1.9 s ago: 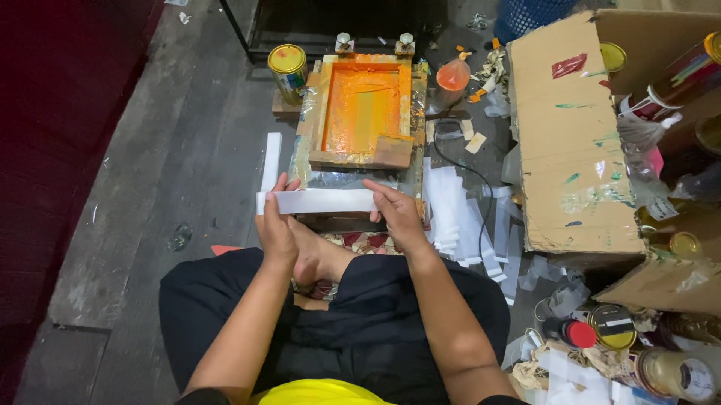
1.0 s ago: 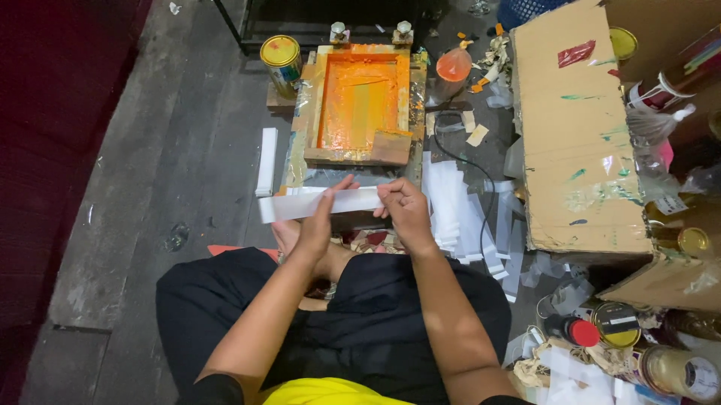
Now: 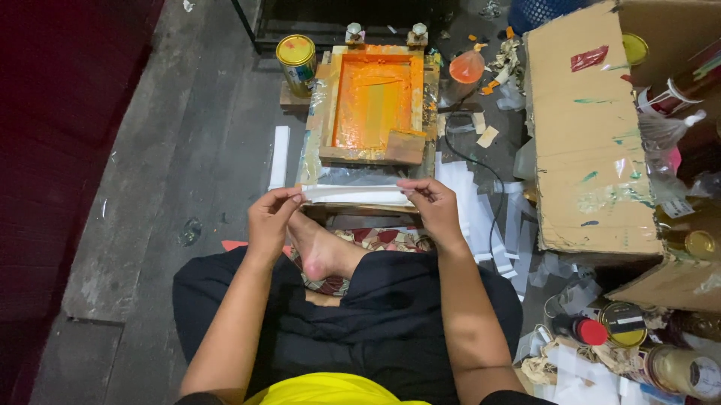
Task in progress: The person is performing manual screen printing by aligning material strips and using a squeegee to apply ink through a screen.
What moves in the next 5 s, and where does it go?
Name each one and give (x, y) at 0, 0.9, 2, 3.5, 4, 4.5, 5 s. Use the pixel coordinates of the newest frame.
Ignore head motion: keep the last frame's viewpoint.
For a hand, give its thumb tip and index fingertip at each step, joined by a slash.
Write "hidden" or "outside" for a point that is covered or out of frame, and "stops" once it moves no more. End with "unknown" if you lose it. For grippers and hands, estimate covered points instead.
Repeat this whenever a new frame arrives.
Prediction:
translucent white strip: (354, 192) (359, 189) (386, 213) (315, 200) (326, 210) (322, 201) (317, 179)
left hand: (300, 199)/(299, 191) (311, 200)/(305, 188) (338, 212)/(323, 210) (339, 199)/(338, 189) (296, 209)/(295, 201) (303, 237)/(301, 223) (310, 230)/(314, 208)
right hand: (404, 191)/(403, 183) (409, 190)/(421, 168) (373, 205)/(358, 200) (368, 205)/(367, 195) (384, 206)/(386, 198) (361, 165)/(367, 152) (343, 145)/(341, 133)

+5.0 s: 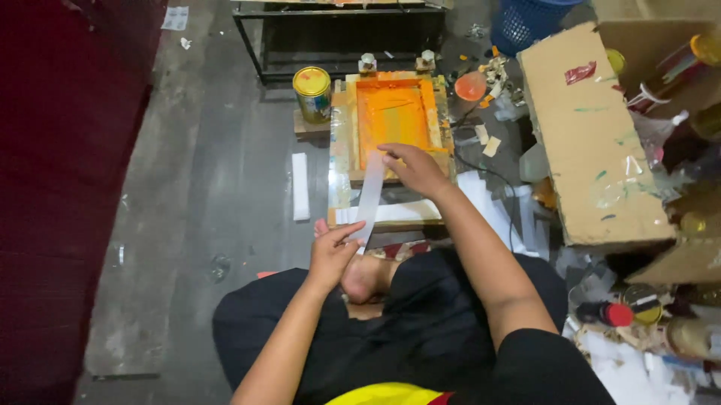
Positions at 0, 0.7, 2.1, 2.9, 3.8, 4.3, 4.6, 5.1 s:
translucent white strip: (371, 197) (390, 193) (398, 155) (396, 159) hidden hidden hidden hidden
wooden screen frame with orange ink: (397, 124) (392, 123) (393, 99) (392, 106) (391, 124) stops
wooden squeegee: (437, 161) (437, 161) (437, 111) (433, 128) (426, 163) (425, 163) (412, 146) (399, 138)
left hand: (362, 245)/(363, 223) (388, 241)/(388, 223) (405, 190)/(394, 174) (366, 201)/(357, 181) (371, 188)/(341, 167) (365, 199)/(337, 167) (364, 200)/(338, 166) (368, 189)/(340, 168)
right hand: (385, 161)/(380, 149) (415, 176)/(409, 159) (413, 135)/(428, 114) (414, 149)/(422, 126) (416, 182)/(409, 146) (422, 169)/(411, 157) (408, 153)/(395, 142) (398, 149)/(385, 131)

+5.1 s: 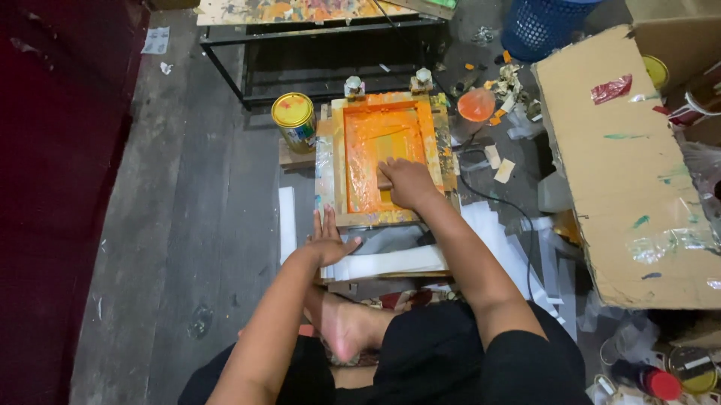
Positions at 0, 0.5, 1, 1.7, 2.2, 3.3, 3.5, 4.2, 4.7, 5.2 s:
wooden squeegee: (395, 174) (395, 193) (393, 175) (388, 165) (391, 194) (389, 203) (387, 179) (391, 203) (389, 172) (385, 199)
right hand: (396, 186)/(381, 164) (399, 197)/(390, 196) (393, 183)/(381, 166) (393, 176)/(382, 157) (400, 198)/(378, 188) (397, 211)/(382, 205) (394, 185)/(378, 175) (401, 210)/(381, 204) (388, 179)/(378, 161) (393, 203)/(383, 203)

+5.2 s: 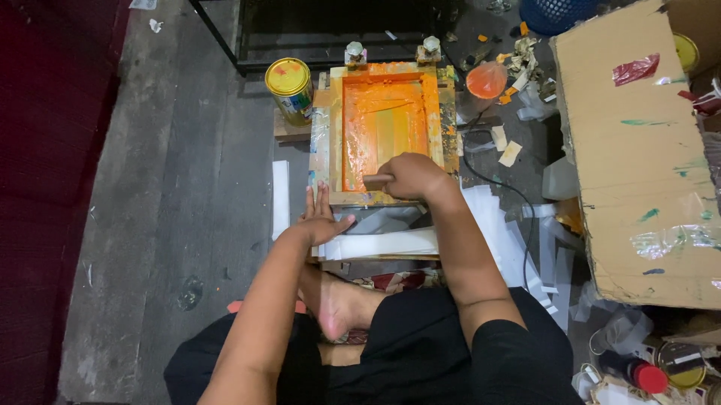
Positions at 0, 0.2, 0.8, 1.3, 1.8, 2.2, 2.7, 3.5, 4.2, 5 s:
wooden squeegee: (382, 180) (384, 150) (383, 181) (389, 145) (382, 182) (387, 146) (386, 174) (386, 161) (382, 150) (382, 149)
right hand: (391, 184)/(380, 184) (388, 159)/(374, 147) (389, 193)/(375, 183) (391, 153)/(380, 135) (393, 189)/(379, 183) (393, 152)/(376, 141) (392, 181)/(378, 169) (390, 167)/(380, 152) (387, 157)/(377, 136) (391, 156)/(381, 148)

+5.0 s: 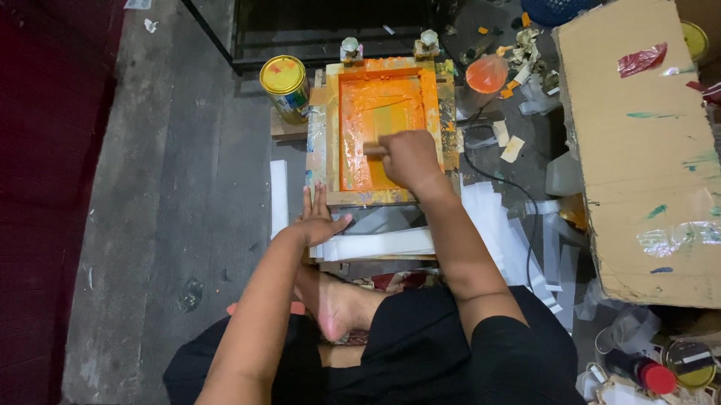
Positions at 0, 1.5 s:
wooden squeegee: (383, 147) (386, 164)
right hand: (392, 155)/(381, 147) (383, 176)/(370, 155)

